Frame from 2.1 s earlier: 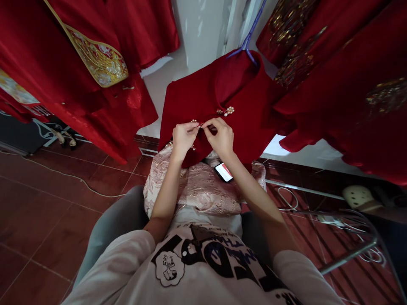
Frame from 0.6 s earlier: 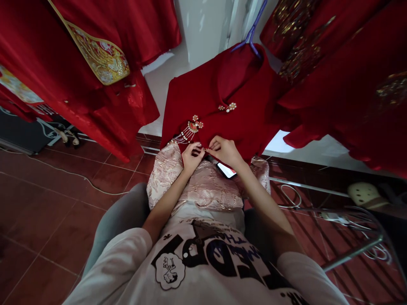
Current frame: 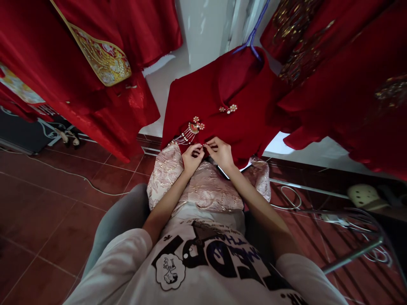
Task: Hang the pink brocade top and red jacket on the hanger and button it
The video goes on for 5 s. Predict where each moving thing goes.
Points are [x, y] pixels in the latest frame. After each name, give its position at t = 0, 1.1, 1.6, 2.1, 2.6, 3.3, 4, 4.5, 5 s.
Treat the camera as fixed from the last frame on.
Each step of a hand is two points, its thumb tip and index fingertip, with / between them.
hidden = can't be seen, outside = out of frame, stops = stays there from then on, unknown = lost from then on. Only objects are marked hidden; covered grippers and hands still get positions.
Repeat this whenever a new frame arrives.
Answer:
left hand: [202, 149]/[202, 145] [198, 148]/[197, 146] [199, 151]/[198, 146] [202, 148]/[201, 145] [203, 147]/[202, 145] [204, 147]/[203, 148] [207, 148]/[204, 149] [205, 128]/[206, 134] [204, 122]/[204, 126]
right hand: [205, 145]/[207, 147] [213, 142]/[213, 142] [223, 137]/[221, 136] [213, 144]/[211, 142] [209, 149]/[206, 145] [209, 149]/[206, 147] [208, 150]/[206, 148] [225, 149]/[226, 142] [231, 150]/[231, 142]

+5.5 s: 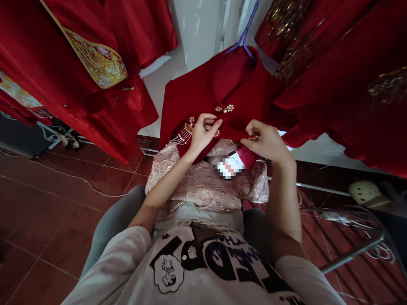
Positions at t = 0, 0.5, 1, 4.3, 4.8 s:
red jacket with gold clasps: [219, 107] [229, 103] [232, 102] [226, 130] [229, 128]
pink brocade top: [202, 183] [202, 183] [202, 183] [206, 163] [206, 165]
purple hanger: [242, 44] [242, 44] [242, 44] [241, 61] [244, 57]
left hand: [218, 119]/[215, 118] [230, 108]/[230, 105] [228, 107]/[228, 108] [180, 98]/[178, 88] [195, 85]/[194, 88]
right hand: [243, 141]/[252, 137] [283, 132]/[293, 123] [276, 133]/[284, 126] [279, 114]/[283, 112] [289, 129]/[288, 121]

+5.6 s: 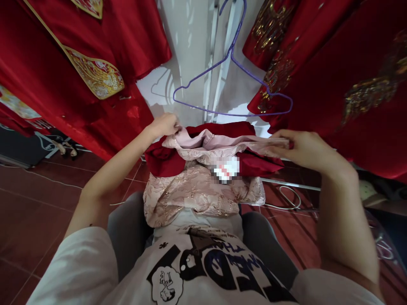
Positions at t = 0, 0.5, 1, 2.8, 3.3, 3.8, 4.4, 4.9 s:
red jacket with gold clasps: [215, 134] [215, 134] [215, 134] [215, 134] [215, 134] [215, 134] [169, 155] [162, 137]
left hand: [179, 129]/[177, 132] [220, 133]/[221, 135] [212, 138]/[212, 138] unknown
right hand: [265, 149]/[267, 145] [281, 130]/[280, 127] [298, 125]/[290, 122] [280, 86]/[278, 90] [278, 86]/[275, 90] [269, 93]/[266, 95] [271, 93]/[269, 95] [271, 93]/[269, 96]

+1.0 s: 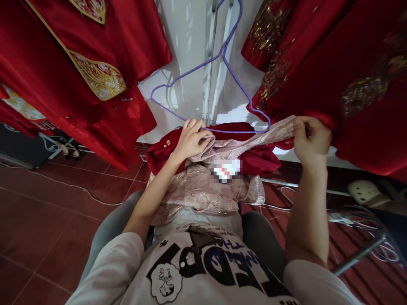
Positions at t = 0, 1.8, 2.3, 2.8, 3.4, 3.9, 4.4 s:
red jacket with gold clasps: [218, 136] [218, 136] [218, 136] [218, 136] [169, 155] [162, 136] [190, 108]
pink brocade top: [202, 176] [200, 170] stops
purple hanger: [220, 75] [231, 73] [231, 70] [229, 71] stops
right hand: [296, 124]/[289, 122] [277, 86]/[275, 90] [276, 87]/[273, 90] [266, 93]/[264, 96] [268, 93]/[267, 95] [269, 93]/[267, 96] [266, 97]/[265, 99]

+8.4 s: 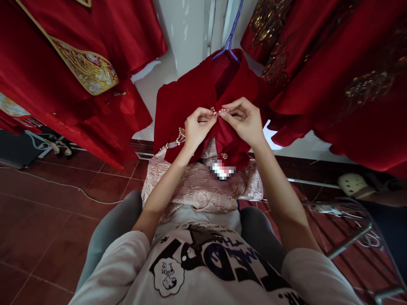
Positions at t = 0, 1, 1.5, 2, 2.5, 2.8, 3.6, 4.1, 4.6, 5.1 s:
left hand: [217, 115]/[213, 117] [220, 122]/[220, 124] [215, 136]/[214, 125] [215, 134]/[217, 134] [208, 132]/[208, 136] [206, 133]/[211, 139] [185, 129]/[182, 128] [187, 129]/[188, 127] [191, 131]/[189, 128] [190, 133]/[189, 130]
right hand: [219, 115]/[222, 110] [220, 119]/[219, 108] [220, 136]/[229, 119] [217, 138]/[222, 127] [214, 138]/[215, 132] [205, 145]/[213, 133] [200, 142]/[208, 130] [196, 130]/[193, 124] [194, 129]/[191, 126] [193, 129]/[190, 128]

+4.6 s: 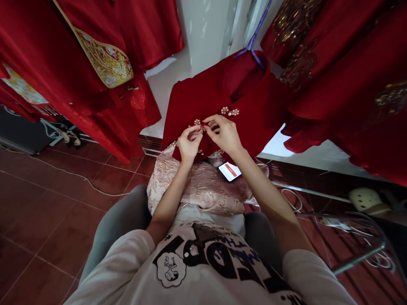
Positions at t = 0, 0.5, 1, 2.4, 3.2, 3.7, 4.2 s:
left hand: [202, 130]/[200, 126] [200, 131]/[200, 128] [201, 154]/[199, 147] [203, 151]/[204, 147] [201, 152]/[203, 149] stops
right hand: [206, 127]/[203, 124] [205, 127]/[202, 126] [222, 143]/[220, 142] [213, 149]/[217, 147] [207, 151]/[209, 149] [204, 151]/[207, 150] [205, 150]/[205, 149]

